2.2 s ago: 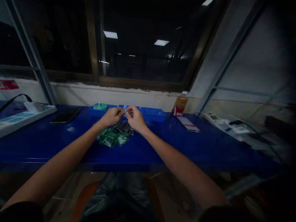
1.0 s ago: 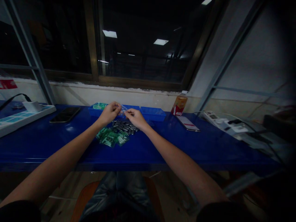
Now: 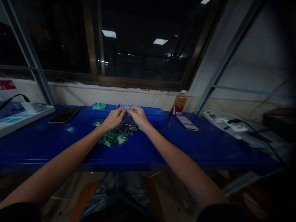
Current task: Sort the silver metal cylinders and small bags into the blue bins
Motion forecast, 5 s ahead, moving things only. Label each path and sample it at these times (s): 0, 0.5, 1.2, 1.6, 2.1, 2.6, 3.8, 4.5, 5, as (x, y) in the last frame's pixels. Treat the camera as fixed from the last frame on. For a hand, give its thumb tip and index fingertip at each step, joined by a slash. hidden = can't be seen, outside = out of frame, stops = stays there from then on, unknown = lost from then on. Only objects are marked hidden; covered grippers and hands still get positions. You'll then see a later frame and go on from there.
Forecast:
left hand: (126, 110)/(125, 116) (125, 111)/(125, 115) (122, 107)/(122, 110) (125, 111)/(124, 109) (125, 112)/(125, 111) (125, 112)/(124, 111) (119, 108)/(119, 107) (125, 109)/(124, 107) (125, 108)/(122, 110)
right hand: (127, 109)/(129, 112) (126, 108)/(128, 113) (129, 111)/(126, 107) (124, 111)/(126, 111) (124, 111)/(128, 112) (124, 111)/(130, 112) (126, 110)/(124, 110) (124, 112)/(123, 112) (131, 111)/(125, 106)

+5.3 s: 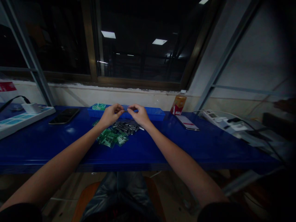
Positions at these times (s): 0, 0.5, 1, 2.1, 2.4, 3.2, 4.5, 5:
small clear plastic bag: (125, 110) (151, 105) hidden hidden hidden hidden hidden hidden
small clear plastic bag: hidden hidden (120, 111) (116, 118) (117, 114) (116, 119) stops
left hand: (124, 111)/(123, 110) (122, 122)/(122, 119) (119, 110)/(116, 111) (116, 119)/(114, 114) (117, 118)/(116, 117) (115, 125)/(115, 126) (116, 125)/(116, 125) (113, 119)/(114, 119)
right hand: (128, 109)/(127, 108) (149, 105)/(151, 102) (126, 112)/(126, 112) (116, 117)/(118, 118) (119, 116)/(119, 117) (116, 120)/(117, 122) (115, 119)/(118, 123) (117, 113)/(118, 122)

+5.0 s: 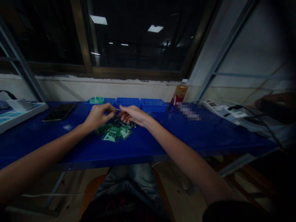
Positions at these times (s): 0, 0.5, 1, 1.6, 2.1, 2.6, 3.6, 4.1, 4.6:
small clear plastic bag: (117, 112) (118, 110) (116, 112) (123, 103) (163, 96) hidden hidden hidden hidden
left hand: (115, 112)/(116, 112) (112, 109)/(113, 108) (116, 109)/(114, 112) (118, 116)/(120, 110) (111, 117)/(116, 115) (117, 111)/(117, 111) stops
right hand: (119, 105)/(120, 116) (123, 108)/(122, 108) (120, 111)/(118, 111) (126, 103)/(125, 106) (161, 95)/(162, 96) (122, 112)/(122, 109) (121, 109)/(122, 112) (121, 111)/(122, 113) (120, 113)/(120, 109)

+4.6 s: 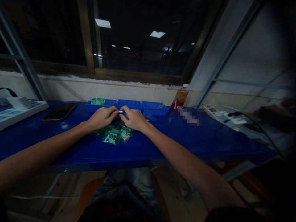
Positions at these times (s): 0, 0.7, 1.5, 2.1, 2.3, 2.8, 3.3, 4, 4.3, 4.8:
silver metal cylinder: (120, 112) (120, 114) (119, 110) (141, 104) (141, 105) hidden hidden hidden hidden hidden
left hand: (118, 113)/(117, 115) (117, 114)/(115, 118) (119, 112)/(119, 111) (115, 118)/(121, 118) (115, 119)/(121, 119) (114, 119)/(117, 118) (116, 113)/(116, 113) (119, 114)/(119, 112) stops
right hand: (121, 115)/(121, 111) (121, 115)/(123, 114) (121, 111)/(121, 112) (140, 105)/(141, 104) (140, 105)/(141, 105) (139, 106)/(140, 106) (128, 112)/(127, 110) (123, 114)/(122, 112) (121, 116)/(121, 112) (122, 111)/(123, 115)

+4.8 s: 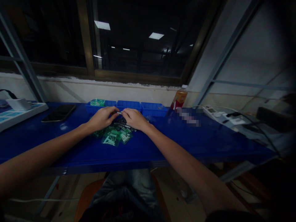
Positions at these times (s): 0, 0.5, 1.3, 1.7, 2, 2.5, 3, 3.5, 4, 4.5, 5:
silver metal cylinder: (119, 113) (120, 112) (134, 106) (140, 106) hidden hidden hidden hidden hidden hidden hidden
silver metal cylinder: hidden hidden hidden hidden (115, 118) (119, 114) (119, 112) stops
left hand: (119, 114)/(119, 113) (119, 115)/(121, 111) (117, 121)/(121, 120) (114, 120)/(112, 118) (113, 119)/(112, 119) (117, 113)/(115, 118) (119, 113)/(119, 113) (120, 115)/(120, 111) (118, 112)/(116, 117) (118, 112)/(113, 118) (118, 113)/(119, 111)
right hand: (122, 113)/(122, 117) (121, 112)/(122, 116) (134, 106)/(134, 106) (140, 107)/(141, 106) (135, 107)/(136, 106) (122, 117)/(121, 114) (121, 113)/(122, 113) (123, 112)/(123, 114) (121, 114)/(121, 113) (121, 114)/(122, 114) (121, 112)/(122, 116)

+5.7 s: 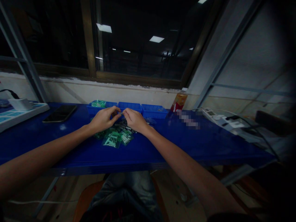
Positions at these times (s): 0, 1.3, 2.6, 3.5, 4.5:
silver metal cylinder: (122, 113) (143, 108) hidden hidden hidden
left hand: (120, 116)/(121, 112) (117, 121)/(115, 120) (119, 113)/(119, 114) (120, 114)/(120, 114) (119, 114)/(120, 111)
right hand: (124, 113)/(123, 116) (141, 109)/(142, 108) (122, 118)/(122, 113) (122, 116)/(121, 114) (123, 114)/(122, 116)

